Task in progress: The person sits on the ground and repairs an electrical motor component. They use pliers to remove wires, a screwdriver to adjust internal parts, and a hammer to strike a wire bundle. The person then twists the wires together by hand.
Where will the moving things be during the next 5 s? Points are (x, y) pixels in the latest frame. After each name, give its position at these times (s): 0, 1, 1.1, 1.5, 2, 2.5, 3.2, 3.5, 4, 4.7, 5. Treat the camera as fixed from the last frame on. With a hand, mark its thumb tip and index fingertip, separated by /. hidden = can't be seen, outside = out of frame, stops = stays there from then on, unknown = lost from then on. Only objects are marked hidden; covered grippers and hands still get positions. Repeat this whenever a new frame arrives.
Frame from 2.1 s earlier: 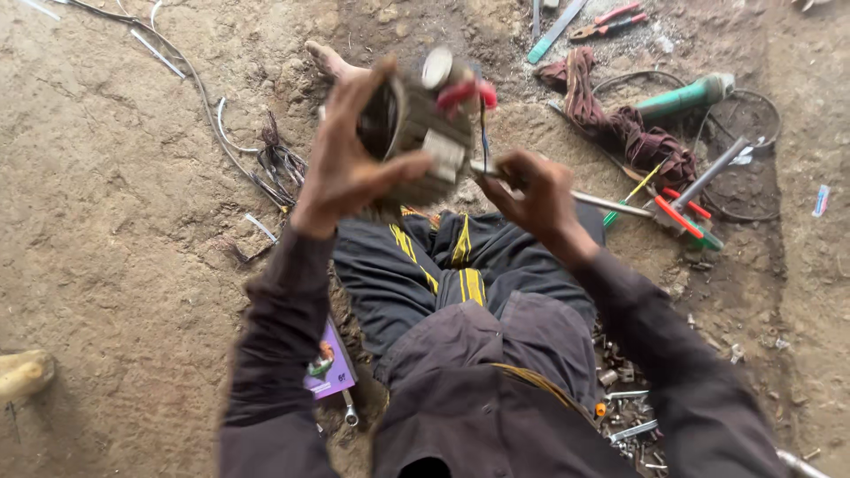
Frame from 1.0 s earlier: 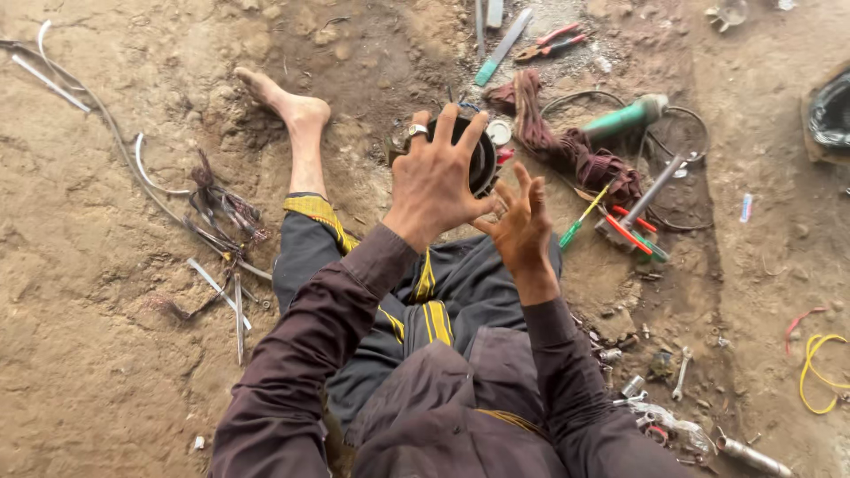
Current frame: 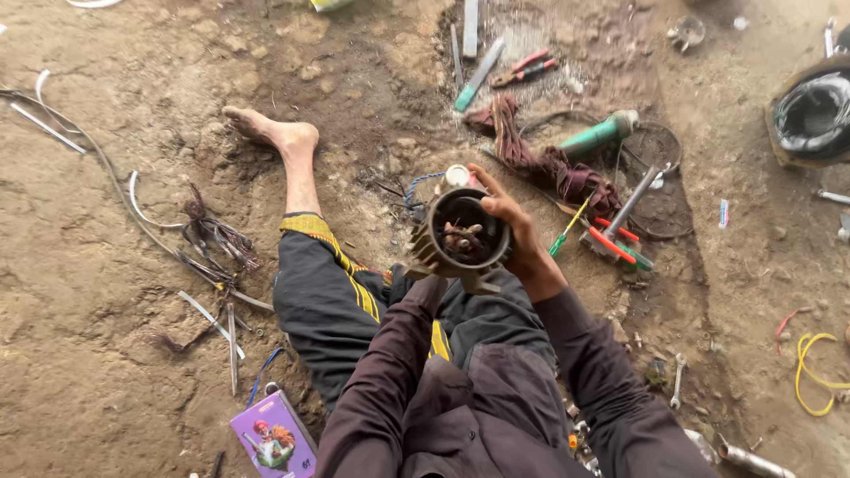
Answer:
finned metal motor housing with capacitor: (465, 234) (472, 200) (473, 201) (505, 182) (479, 190) (508, 186) (476, 201) (466, 191) (468, 164) (447, 167) (462, 168)
long steel rod: (471, 234) (477, 199) (477, 198) (508, 190) (478, 189) (501, 207) (480, 201) hidden hidden hidden (462, 165)
dark copper wire bundle: (457, 236) (464, 203) (463, 202) (485, 188) (464, 198) (479, 199) (466, 203) hidden hidden hidden hidden
left hand: (498, 238)/(490, 206) (474, 225)/(469, 222) (472, 226)/(468, 222) (478, 221)/(478, 207) (472, 220)/(474, 215) (472, 217)/(472, 209) (451, 199)/(466, 202) (478, 223)/(478, 218) (481, 204)/(480, 195) (456, 204)/(408, 154) (465, 195)/(449, 157)
right hand: (489, 203)/(475, 166) (501, 179)/(496, 141) (502, 179)/(500, 137) (547, 162)/(541, 112) (513, 177)/(510, 145) (557, 163)/(533, 103) (514, 142)/(511, 119) (470, 193)/(493, 167) (487, 138)/(486, 142) (459, 147)/(451, 144) (490, 153)/(495, 124)

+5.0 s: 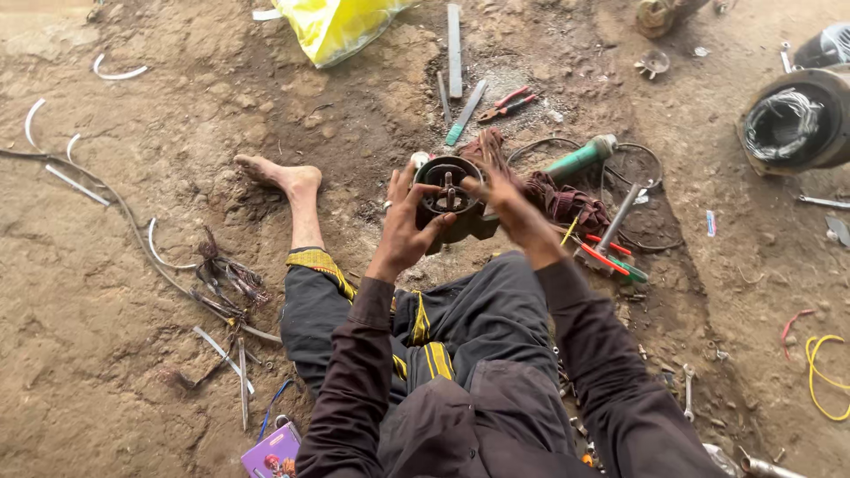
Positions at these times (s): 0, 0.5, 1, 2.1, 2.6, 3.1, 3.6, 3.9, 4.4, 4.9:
finned metal motor housing with capacitor: (449, 195) (450, 206) (451, 194) (453, 188) (448, 185) (451, 195) (444, 198) (452, 202) (471, 223) (476, 206)
long steel rod: (449, 193) (446, 201) (455, 189) hidden (454, 235) hidden hidden hidden hidden hidden
left hand: (453, 219)/(436, 187) (415, 199)/(425, 194) (448, 180)/(420, 145) (460, 173)/(439, 176) (450, 148)/(430, 167) (447, 167)/(431, 172) (446, 168)/(437, 168) (450, 167)/(444, 170) (483, 192)/(464, 192) (492, 213)/(471, 192)
right hand: (471, 179)/(476, 155) (470, 191)/(464, 172) (473, 185)/(467, 161) (474, 182)/(465, 176) (470, 172)/(460, 178) (469, 177)/(458, 178) (462, 184)/(456, 185) (468, 189)/(459, 173) (488, 201)/(477, 191) (492, 208)/(483, 207)

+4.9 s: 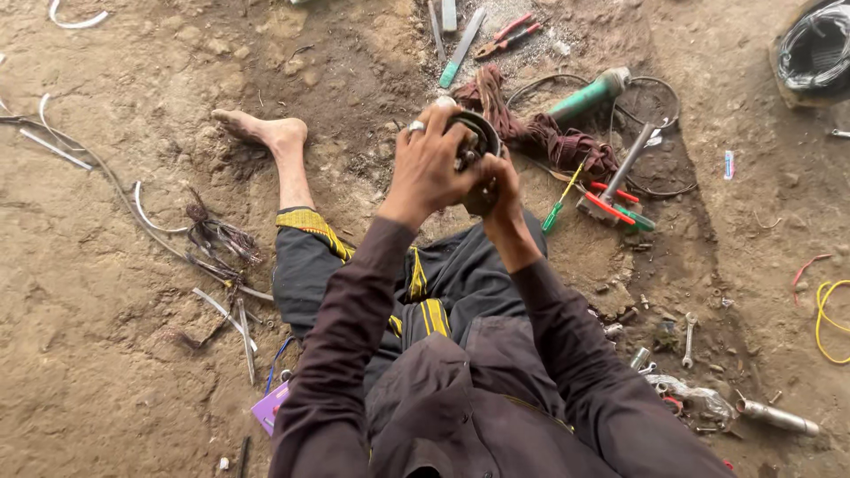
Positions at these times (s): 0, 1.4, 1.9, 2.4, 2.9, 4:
finned metal motor housing with capacitor: (470, 157) (453, 164) (473, 203) (467, 166) (430, 162) (472, 174)
left hand: (487, 165)/(465, 141) (465, 146)/(452, 141) (481, 196)/(473, 187) (465, 160)/(457, 153) (441, 136)/(423, 135) (479, 142)/(477, 139)
right hand: (489, 158)/(479, 157) (456, 176)/(482, 129) (460, 238)/(484, 206) (452, 209)/(474, 175) (425, 186)/(439, 144) (459, 207)/(485, 175)

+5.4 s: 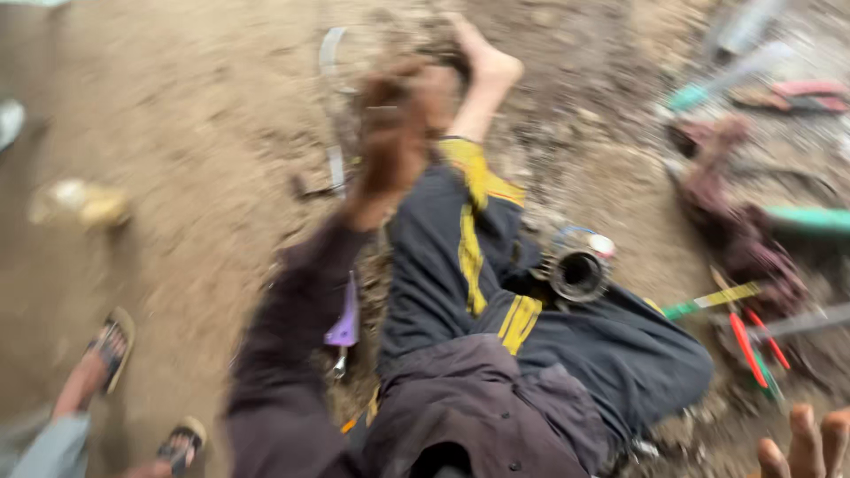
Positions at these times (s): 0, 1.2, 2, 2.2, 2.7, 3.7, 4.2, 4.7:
finned metal motor housing with capacitor: (576, 270) (586, 206) (572, 142) stops
long steel rod: hidden (398, 193) (296, 360) (291, 341) (326, 168) (356, 214) (454, 209) (523, 205)
dark copper wire bundle: hidden (410, 223) (304, 348) (295, 346) (296, 201) (401, 233) (512, 248) (533, 245)
left hand: (430, 94)/(435, 70) (392, 174)/(399, 198) (270, 295)/(284, 324) (245, 301)/(258, 313) (258, 168)/(271, 187) (377, 173)/(387, 172) (526, 200)/(518, 219) (550, 195)/(526, 219)

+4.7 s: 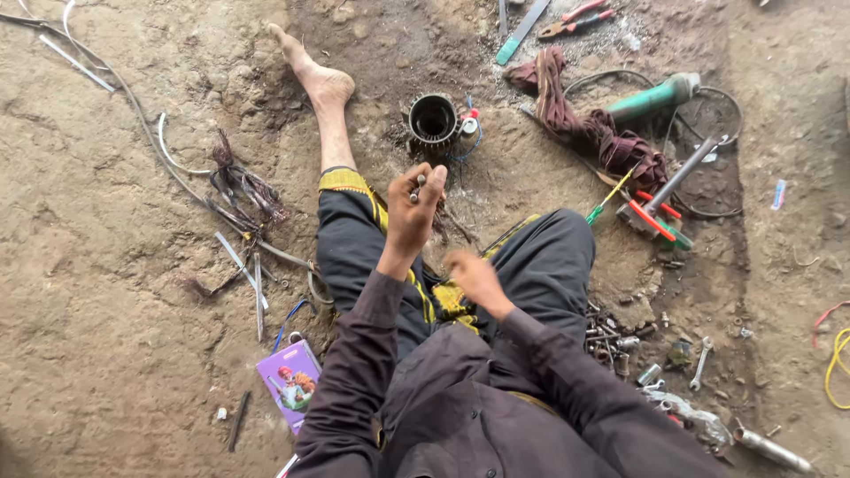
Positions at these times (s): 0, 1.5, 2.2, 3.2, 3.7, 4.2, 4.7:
long steel rod: (422, 183) (651, 259) (612, 281) stops
dark copper wire bundle: (449, 219) (337, 233) (454, 254) (438, 258) (439, 253) (450, 258) (460, 257)
left hand: (440, 168)/(431, 200) (320, 213)/(342, 209) (446, 270)/(456, 270) (420, 284)/(431, 280) (421, 295)/(435, 276) (436, 311)/(451, 282) (448, 319)/(454, 295)
right hand: (442, 272)/(443, 251) (605, 243)/(606, 226) (506, 271)/(496, 253) (506, 254)/(482, 255) (505, 258)/(484, 262) (512, 260)/(490, 263) (527, 281)/(516, 268)

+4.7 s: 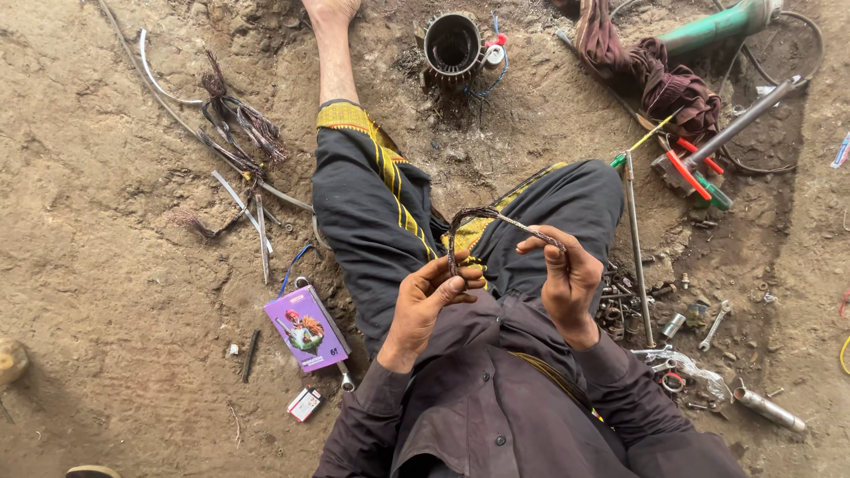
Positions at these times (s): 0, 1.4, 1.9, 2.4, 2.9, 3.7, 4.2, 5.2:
dark copper wire bundle: (475, 212) (464, 277) (440, 312) (446, 316) (451, 305) (456, 311) (460, 307) (502, 265)
left hand: (459, 280)/(466, 252) (436, 267)/(437, 246) (413, 259)/(415, 238) (411, 264)/(414, 246) (403, 268)/(394, 236) (410, 274)/(403, 234) (419, 271)/(409, 232) (493, 285)/(497, 268)
right hand: (549, 244)/(537, 228) (533, 259)/(522, 227) (509, 290)/(514, 226) (512, 275)/(513, 226) (514, 261)/(513, 225) (513, 258)/(507, 226) (524, 262)/(526, 223) (539, 232)/(564, 218)

